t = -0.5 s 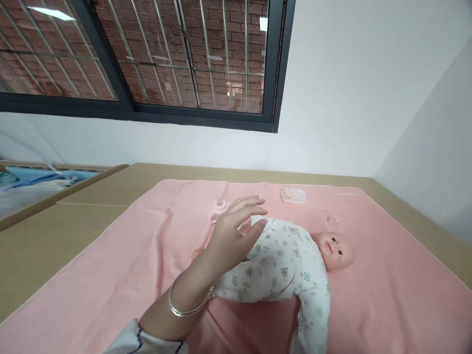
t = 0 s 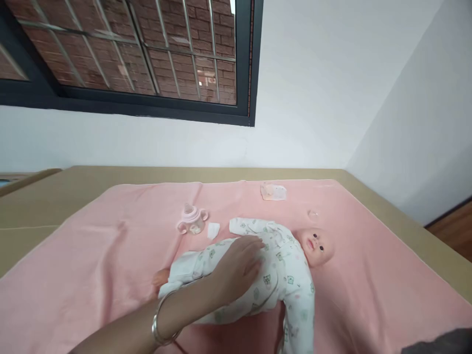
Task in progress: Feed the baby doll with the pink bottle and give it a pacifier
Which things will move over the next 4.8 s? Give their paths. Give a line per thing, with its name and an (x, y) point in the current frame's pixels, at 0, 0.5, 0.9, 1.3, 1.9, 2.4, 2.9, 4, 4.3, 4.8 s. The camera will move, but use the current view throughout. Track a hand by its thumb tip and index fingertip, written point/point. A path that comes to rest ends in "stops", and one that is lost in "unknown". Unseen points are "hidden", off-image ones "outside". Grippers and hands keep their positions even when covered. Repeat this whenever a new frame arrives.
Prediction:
pink baby bottle with handles: (192, 220) (192, 220) (192, 220) (186, 226) (241, 197) (284, 211) (294, 204) (286, 197) (287, 196) (293, 208)
clear bottle cap: (313, 214) (247, 205) (184, 196) hidden hidden hidden hidden hidden hidden hidden
left hand: (254, 260)/(265, 249) (263, 280)/(270, 265) (268, 287)/(270, 267) (268, 289)/(271, 266) (266, 282)/(271, 265) (264, 279)/(271, 264) (262, 277)/(271, 262) (261, 276)/(270, 263) stops

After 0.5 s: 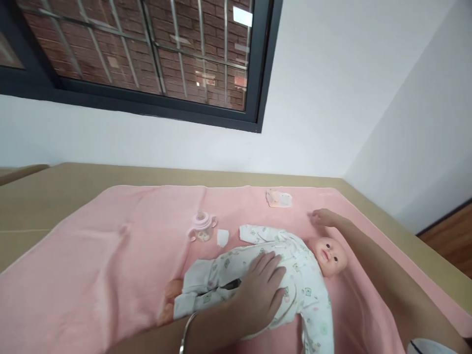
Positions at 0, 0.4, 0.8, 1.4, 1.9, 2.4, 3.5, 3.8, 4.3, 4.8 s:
pink baby bottle with handles: (202, 227) (202, 227) (198, 232) (253, 203) (293, 218) (301, 211) (292, 203) (293, 203) (300, 215) (300, 214)
clear bottle cap: (269, 215) (207, 203) hidden hidden hidden hidden hidden hidden hidden hidden
left hand: (282, 289)/(287, 273) (286, 296)/(286, 275) (287, 298)/(288, 274) (284, 291)/(287, 273) (283, 288)/(288, 272) (281, 286)/(288, 271) (279, 285)/(288, 271) (280, 285)/(287, 271) (277, 284)/(288, 270) (277, 282)/(287, 268)

